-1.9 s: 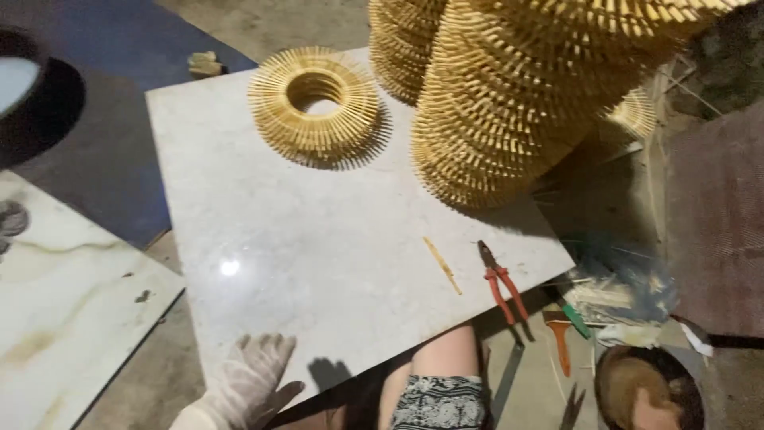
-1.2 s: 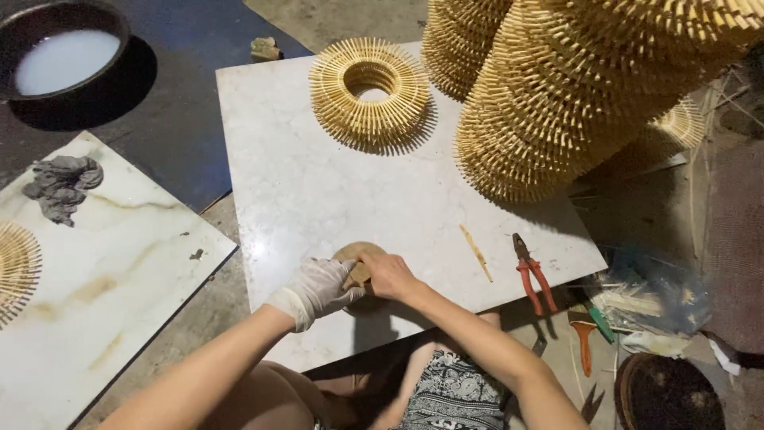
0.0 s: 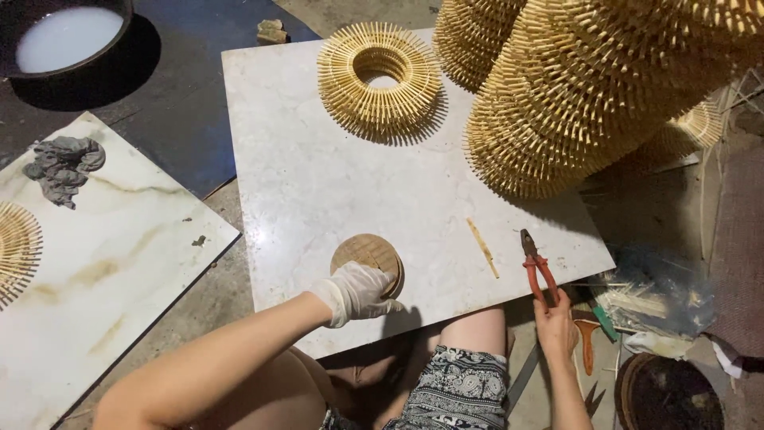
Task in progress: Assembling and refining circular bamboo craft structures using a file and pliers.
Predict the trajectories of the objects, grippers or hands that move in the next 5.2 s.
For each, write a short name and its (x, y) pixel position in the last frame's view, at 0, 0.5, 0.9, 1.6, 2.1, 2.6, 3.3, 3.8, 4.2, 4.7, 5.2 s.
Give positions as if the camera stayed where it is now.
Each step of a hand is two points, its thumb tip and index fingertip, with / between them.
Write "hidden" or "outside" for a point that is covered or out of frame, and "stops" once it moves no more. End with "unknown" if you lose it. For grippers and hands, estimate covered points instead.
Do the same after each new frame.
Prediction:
flat gray metal file: (523, 376) (523, 376) (523, 376) (544, 376) (590, 391) (441, 219) (425, 222) (426, 217) (424, 217) (416, 220) (416, 222)
left hand: (400, 308)/(377, 287) (409, 315)/(383, 295) (404, 328)/(393, 295) (388, 358)/(382, 322) (387, 324)/(383, 296) (412, 353)/(393, 327) (157, 101)/(170, 94) outside/(23, 289) outside outside outside
right hand: (537, 300)/(564, 289) (543, 295)/(562, 285) (583, 356)/(591, 359) (525, 408)/(538, 419) (555, 388)/(550, 409) (454, 243)/(463, 238) (444, 244)/(452, 233) (446, 238)/(456, 229) (452, 239)/(460, 229) (457, 229)/(467, 220) (456, 229)/(466, 220)

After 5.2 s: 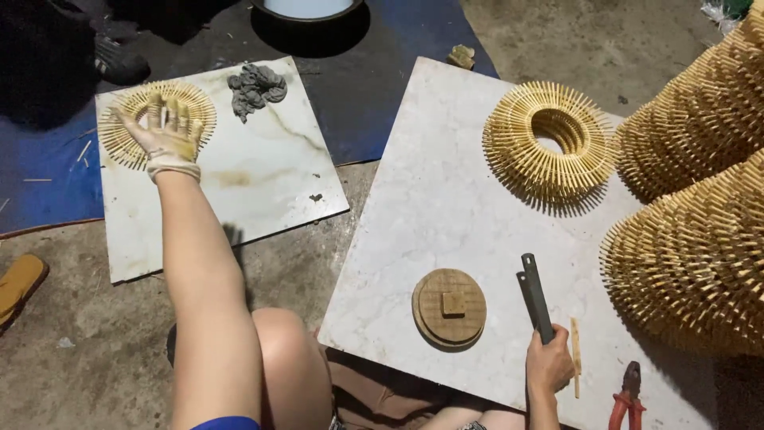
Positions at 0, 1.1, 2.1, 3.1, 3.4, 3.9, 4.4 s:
left hand: (111, 113)/(153, 96) (159, 103)/(179, 113) (234, 140)/(206, 144) (242, 146)/(222, 152) (237, 143)/(214, 150) (241, 146)/(217, 153) (239, 132)/(205, 126)

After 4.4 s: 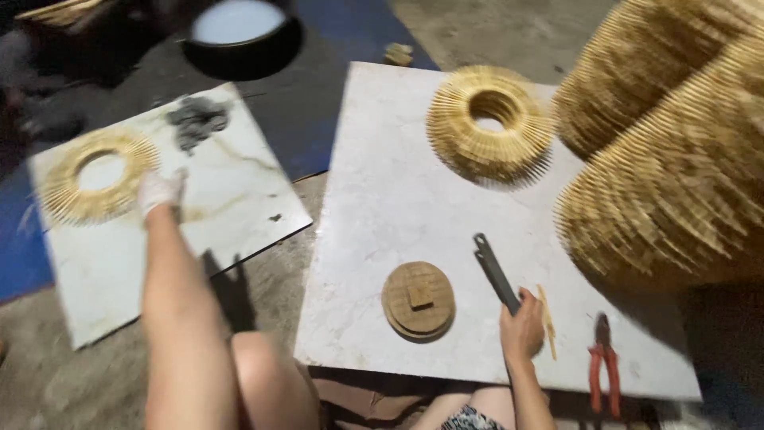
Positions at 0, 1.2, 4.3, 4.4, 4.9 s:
flat gray metal file: (500, 279) (496, 285) (524, 299) (531, 296) (529, 312)
stack of spoked bamboo rings: hidden hidden (30, 114) (25, 128) (100, 181)
left hand: (187, 172)/(151, 173) (169, 158)/(121, 154) (87, 163)/(25, 135) (79, 145)/(31, 127) (210, 220)/(189, 205)
right hand: (507, 306)/(526, 292) (503, 309)/(518, 293) (530, 317)/(540, 315) (538, 317)/(549, 316) (537, 337)/(551, 328)

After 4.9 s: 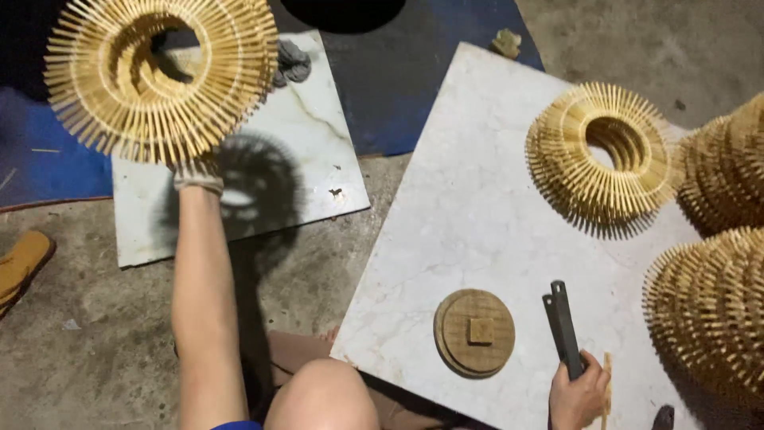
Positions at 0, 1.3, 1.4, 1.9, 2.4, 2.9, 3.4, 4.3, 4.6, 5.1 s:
flat gray metal file: (567, 337) (559, 307) (560, 308) (533, 322) (551, 327) (631, 376) (626, 299) (502, 314) (501, 316) (517, 312)
stack of spoked bamboo rings: (165, 72) (276, 159) (278, 156) (267, 177) (320, 186) stops
single spoked bamboo ring: (158, 57) (268, 156) (270, 153) (273, 151) (449, 150) (524, 293) (488, 297) (530, 233) (529, 240) (533, 243)
left hand: (268, 143)/(249, 118) (215, 174)/(209, 183) (212, 171)/(211, 180) (295, 81)/(299, 94) (417, 70)/(410, 88) (441, 231)/(450, 231) (407, 213)/(420, 230) (452, 249)/(459, 239) (455, 255)/(461, 247) (457, 263)/(461, 254)
right hand: (566, 364)/(584, 361) (560, 338)/(580, 331) (559, 335)/(579, 329) (536, 350)/(553, 344) (531, 341)/(517, 330) (600, 368)/(586, 351) (600, 319)/(583, 306) (506, 337)/(524, 305) (509, 333)/(515, 300) (517, 329)/(524, 296)

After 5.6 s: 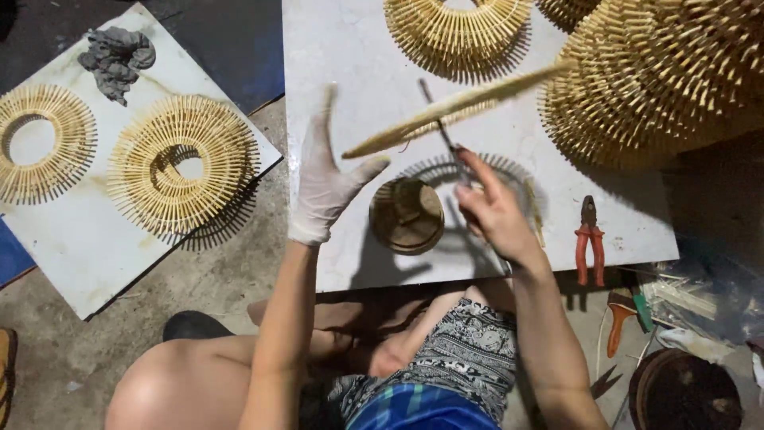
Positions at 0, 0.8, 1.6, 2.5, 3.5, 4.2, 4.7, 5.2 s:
round wooden mold with square knob: (407, 216) (407, 216) (407, 216) (407, 216) (407, 216) (407, 216) (508, 141) (489, 137)
flat gray metal file: (456, 153) (405, 196) (417, 171) (416, 190) (415, 178) (410, 259) (490, 192) (479, 192)
single spoked bamboo ring: (451, 110) (407, 113) (424, 103) (396, 87) (416, 105) (357, 67) (366, 198) (372, 214)
left hand: (383, 162)/(321, 94) (342, 160)/(349, 156) (360, 141)/(361, 127) (338, 150)/(344, 139) (359, 158)/(366, 150) (324, 103)/(325, 88) (336, 241)/(352, 225) (341, 244)/(331, 214)
right hand: (460, 189)/(462, 154) (415, 204)/(412, 173) (419, 187)/(417, 145) (423, 197)/(419, 166) (437, 170)/(427, 146) (423, 280)/(414, 253) (488, 212)/(493, 193) (492, 211)/(497, 185)

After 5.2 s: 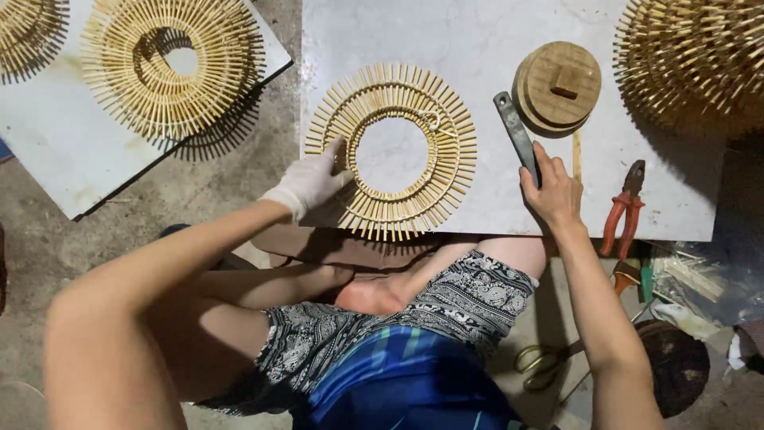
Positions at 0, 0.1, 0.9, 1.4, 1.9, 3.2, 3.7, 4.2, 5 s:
single spoked bamboo ring: (392, 153) (389, 152) (392, 165) (394, 166) (414, 158) (390, 162) (381, 150) (402, 169) (403, 159)
left hand: (352, 182)/(344, 145) (352, 179)/(339, 136) (370, 196)/(343, 152) (353, 159)/(347, 128) (365, 166)/(353, 126) (351, 152)/(352, 133) (331, 120)/(336, 105) (359, 153)/(357, 137) (364, 167)/(365, 127)
right hand: (523, 170)/(536, 141) (520, 166)/(531, 139) (389, 119)/(414, 127) (446, 139)/(455, 144) (435, 126)/(448, 112) (394, 119)/(416, 123) (425, 123)/(434, 129) (456, 150)/(468, 142) (403, 116)/(432, 119)

